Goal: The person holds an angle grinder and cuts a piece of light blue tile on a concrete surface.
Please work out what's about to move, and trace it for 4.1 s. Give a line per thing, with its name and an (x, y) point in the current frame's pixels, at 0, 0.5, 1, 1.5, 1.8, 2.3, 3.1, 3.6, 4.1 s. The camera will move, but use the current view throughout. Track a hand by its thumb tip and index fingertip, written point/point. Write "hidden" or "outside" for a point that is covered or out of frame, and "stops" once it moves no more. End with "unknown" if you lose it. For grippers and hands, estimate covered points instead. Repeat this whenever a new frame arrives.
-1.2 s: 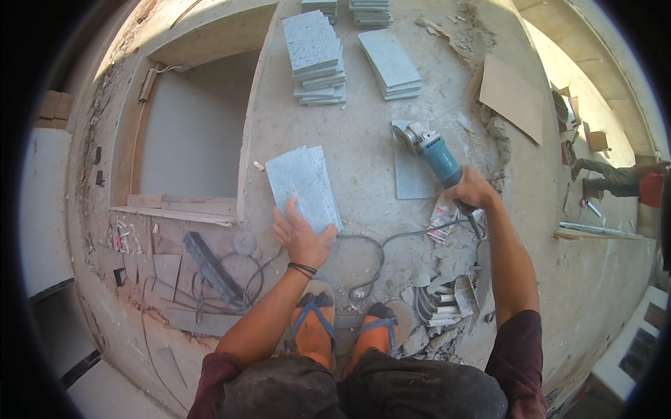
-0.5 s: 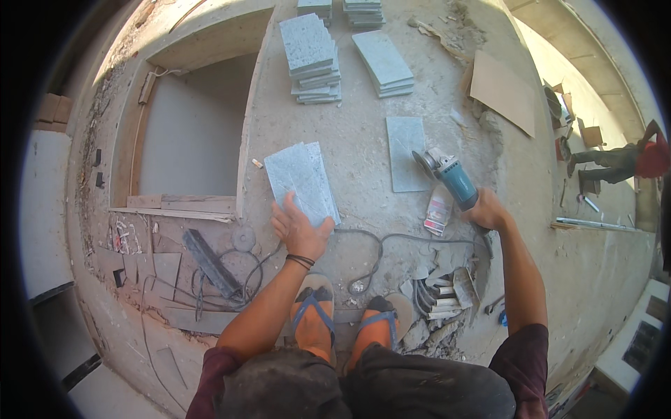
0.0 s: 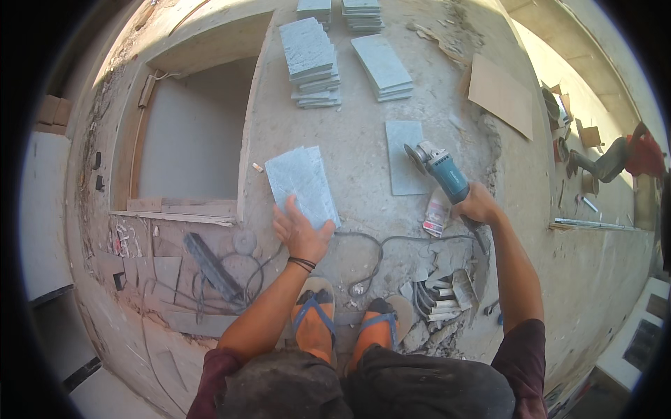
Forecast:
teal angle grinder: (448, 176) (441, 160) (446, 203) (449, 210) (465, 220) (461, 227) (448, 214) (434, 192) (443, 201)
light blue rectangular tile: (405, 158) (405, 158) (405, 158) (405, 158) (405, 158) (405, 149) (379, 153) (370, 145) (298, 177)
left hand: (327, 225)/(288, 196) (391, 252)/(359, 206) (417, 270)/(405, 234) (419, 286)/(412, 249) (394, 239)/(387, 217) (412, 202)/(421, 172) (382, 183)/(373, 140) (376, 159)/(343, 134) (309, 198)/(269, 177)
right hand: (455, 210)/(461, 200) (421, 192)/(424, 191) (417, 232)/(420, 230) (420, 239)/(423, 238) (442, 248)/(442, 243) (442, 250)/(437, 245) (430, 237)/(424, 236) (423, 213)/(413, 209) (430, 217)/(428, 227)

